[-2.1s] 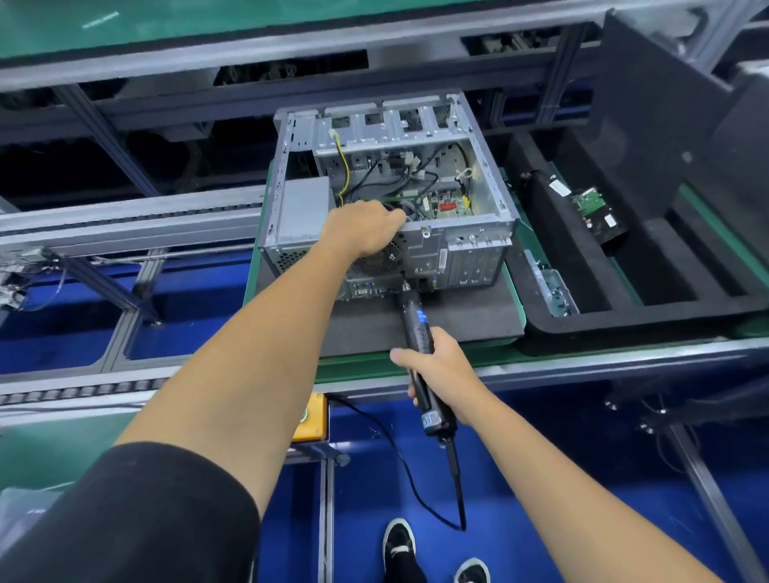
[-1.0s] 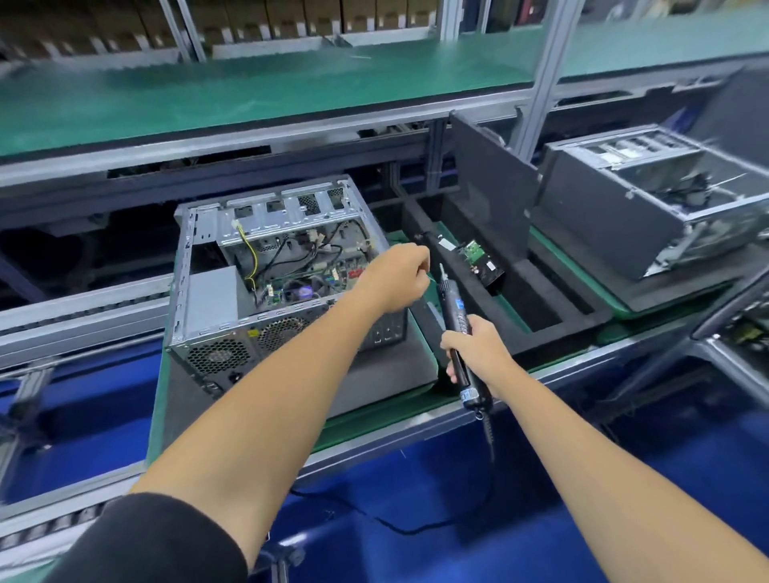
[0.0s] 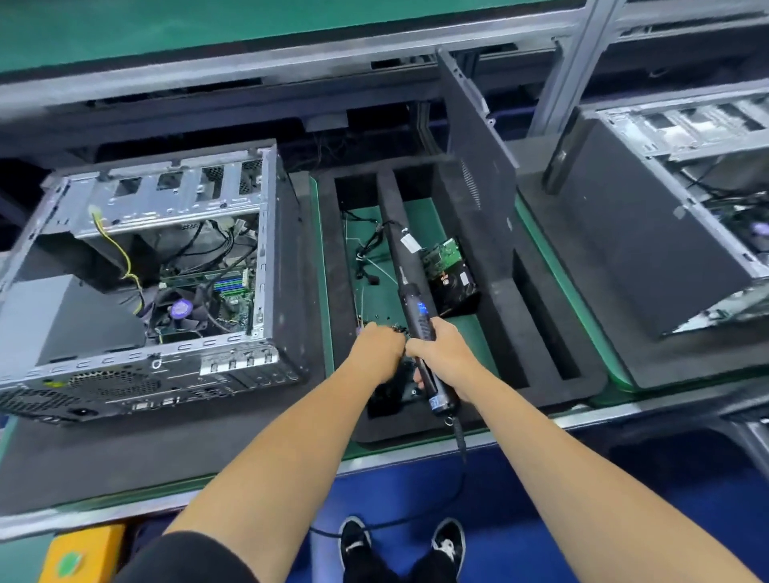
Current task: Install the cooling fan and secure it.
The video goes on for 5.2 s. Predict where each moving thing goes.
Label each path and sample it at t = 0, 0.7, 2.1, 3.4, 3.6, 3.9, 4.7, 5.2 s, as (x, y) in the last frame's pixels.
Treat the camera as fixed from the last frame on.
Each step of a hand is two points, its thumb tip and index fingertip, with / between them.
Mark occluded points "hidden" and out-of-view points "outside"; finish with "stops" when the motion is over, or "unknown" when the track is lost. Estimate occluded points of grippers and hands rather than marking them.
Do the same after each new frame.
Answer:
black corded electric screwdriver: (424, 346) (430, 348) (430, 346) (431, 345) (431, 345) (429, 346) (402, 325) (284, 372)
left hand: (386, 350)/(391, 350) (404, 345)/(404, 347) (415, 350)/(422, 361) (408, 364)/(419, 371) (404, 359)/(411, 362) (402, 345)/(406, 348) (364, 228)/(370, 244) (244, 222)/(232, 243)
right hand: (407, 349)/(412, 337) (416, 348)/(421, 340) (412, 344)/(419, 338) (412, 344)/(422, 340) (411, 344)/(422, 339) (412, 344)/(419, 336) (380, 336)/(389, 325) (259, 376)/(269, 368)

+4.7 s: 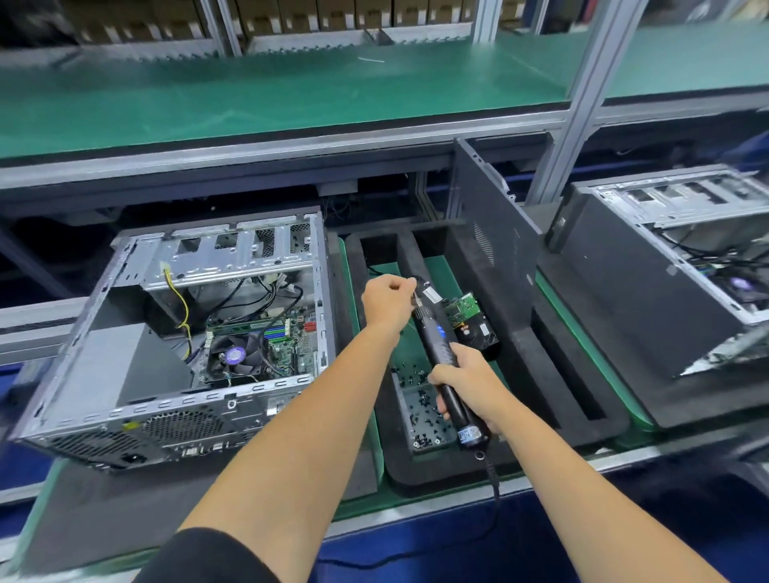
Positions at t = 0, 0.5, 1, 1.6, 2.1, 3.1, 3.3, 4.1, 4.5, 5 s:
black corded electric screwdriver: (447, 368) (366, 406) (214, 532) outside outside outside outside outside outside outside
left hand: (408, 282)/(414, 296) (326, 277)/(318, 294) (188, 388)/(179, 398) (146, 421)/(123, 448) (143, 372)/(117, 413) (139, 374)/(127, 404) (141, 373)/(117, 412) (143, 373)/(116, 415) (139, 375)/(114, 415) (140, 376)/(121, 410)
right hand: (428, 377)/(435, 368) (342, 410)/(352, 402) (177, 544)/(202, 514) outside outside outside/(151, 577) outside/(147, 578) outside/(144, 575) outside/(145, 571) outside/(141, 571)

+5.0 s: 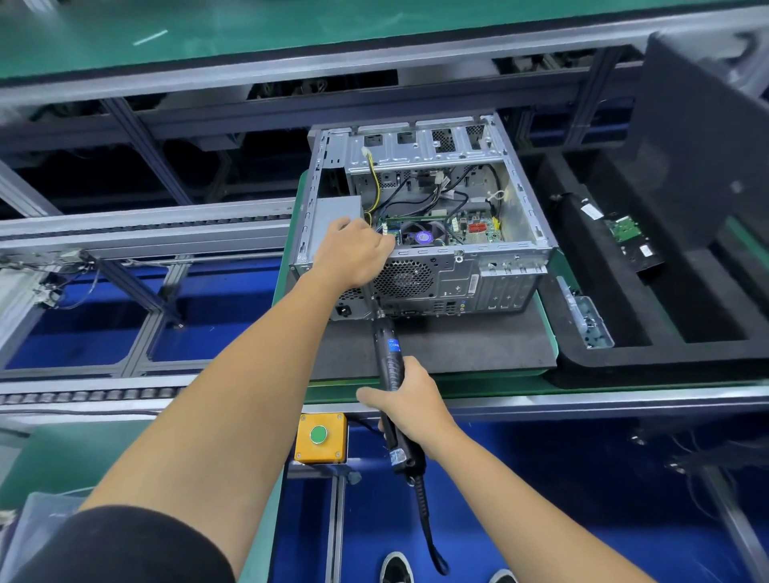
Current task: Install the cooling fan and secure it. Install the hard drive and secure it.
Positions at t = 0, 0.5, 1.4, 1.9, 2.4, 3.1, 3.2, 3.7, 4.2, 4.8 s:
black corded electric screwdriver: (394, 389) (394, 390) (458, 404) (605, 381) (619, 262) (559, 255) (562, 250) (634, 248) (655, 266) (649, 267)
left hand: (376, 230)/(367, 253) (374, 233)/(368, 255) (379, 235)/(371, 256) (434, 203)/(447, 212) (485, 188)/(495, 189) (523, 156)/(521, 173) (553, 150)/(552, 163) (613, 170)/(605, 176) (635, 200)/(625, 203) (638, 220)/(629, 214)
right hand: (358, 393)/(384, 377) (360, 387)/(384, 376) (436, 403)/(444, 392) (583, 381)/(590, 371) (603, 263)/(610, 254) (541, 241)/(544, 245) (543, 240)/(551, 241) (611, 243)/(624, 242) (637, 259)/(651, 254) (630, 258)/(637, 259)

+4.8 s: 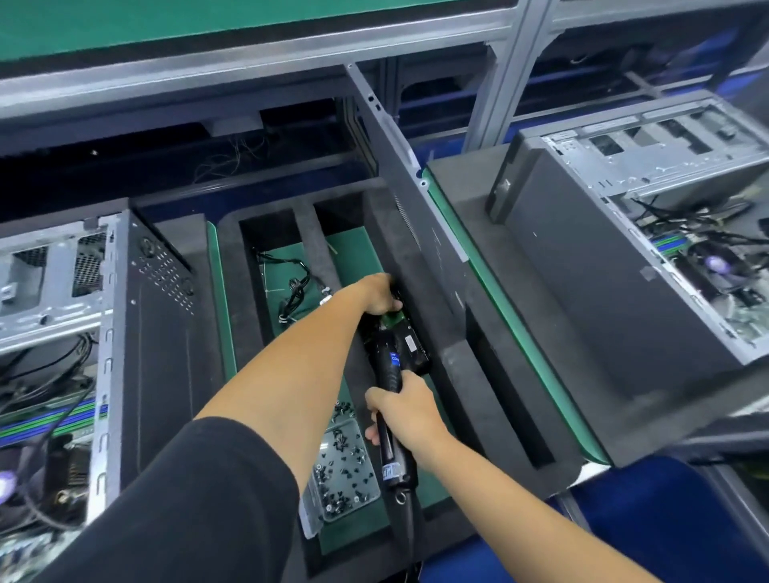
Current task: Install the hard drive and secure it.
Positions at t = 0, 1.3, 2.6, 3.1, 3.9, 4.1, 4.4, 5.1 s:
black corded electric screwdriver: (393, 406) (392, 448) (73, 388) (65, 390) (36, 427) (25, 436) (71, 421) (88, 359)
hard drive with green circuit board: (405, 338) (264, 256) outside outside outside outside outside outside
left hand: (401, 301)/(397, 286) (250, 178)/(220, 202) outside outside outside outside outside outside
right hand: (368, 400)/(380, 393) (367, 457)/(368, 431) outside/(38, 378) (10, 397)/(23, 386) outside outside outside (5, 359)/(43, 344)

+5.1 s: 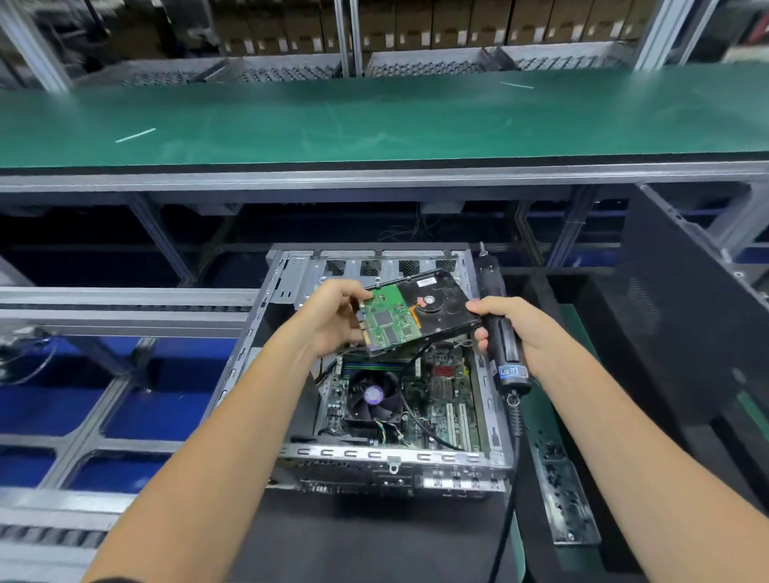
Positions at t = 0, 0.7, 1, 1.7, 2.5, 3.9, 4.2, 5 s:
black corded electric screwdriver: (500, 325) (484, 328) (487, 324) (516, 342) (509, 334) (486, 317) (487, 316) (495, 321)
hard drive with green circuit board: (417, 311) (417, 362) (417, 363) (434, 362) (424, 348) (431, 325) (430, 319) (433, 317)
left hand: (373, 301)/(369, 298) (407, 349)/(418, 351) (404, 351)/(413, 357) (418, 334)/(418, 334) (412, 318)/(388, 319) (422, 334)/(425, 329) (429, 340)/(420, 334) (427, 330)/(401, 355)
right hand: (461, 311)/(469, 310) (446, 316)/(456, 316) (456, 316)/(467, 312) (480, 328)/(489, 327) (474, 325)/(484, 318) (457, 310)/(469, 302) (461, 311)/(467, 301) (464, 311)/(470, 309)

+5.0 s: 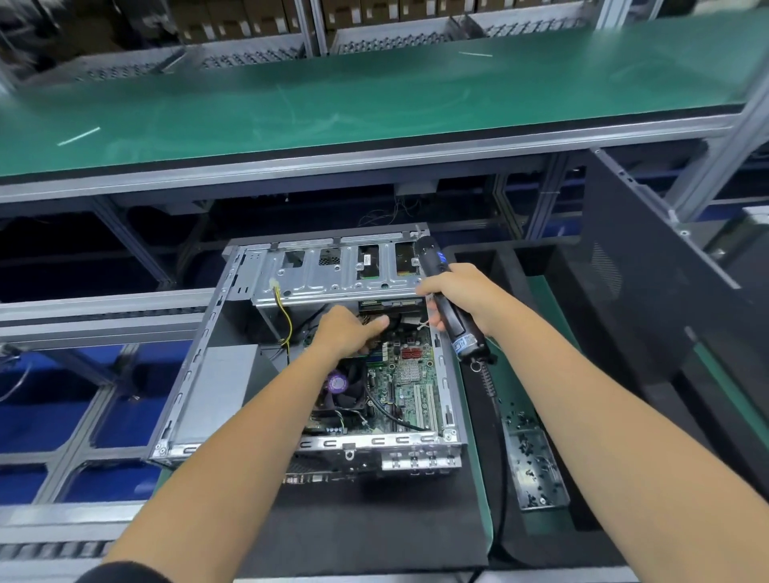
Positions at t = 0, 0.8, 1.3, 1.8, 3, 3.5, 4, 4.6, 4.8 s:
black corded electric screwdriver: (449, 301) (592, 405) (585, 437) (573, 422) (583, 426) stops
left hand: (387, 315)/(360, 343) (535, 374)/(538, 371) (523, 390)/(522, 390) (509, 371)/(503, 374) (510, 374)/(517, 378) (509, 386)/(513, 386) (523, 435)/(525, 428) (530, 465)/(529, 456) (529, 458)/(535, 459)
right hand: (418, 293)/(425, 291) (563, 393)/(572, 385) (559, 426)/(569, 415) (553, 415)/(559, 403) (554, 415)/(563, 408) stops

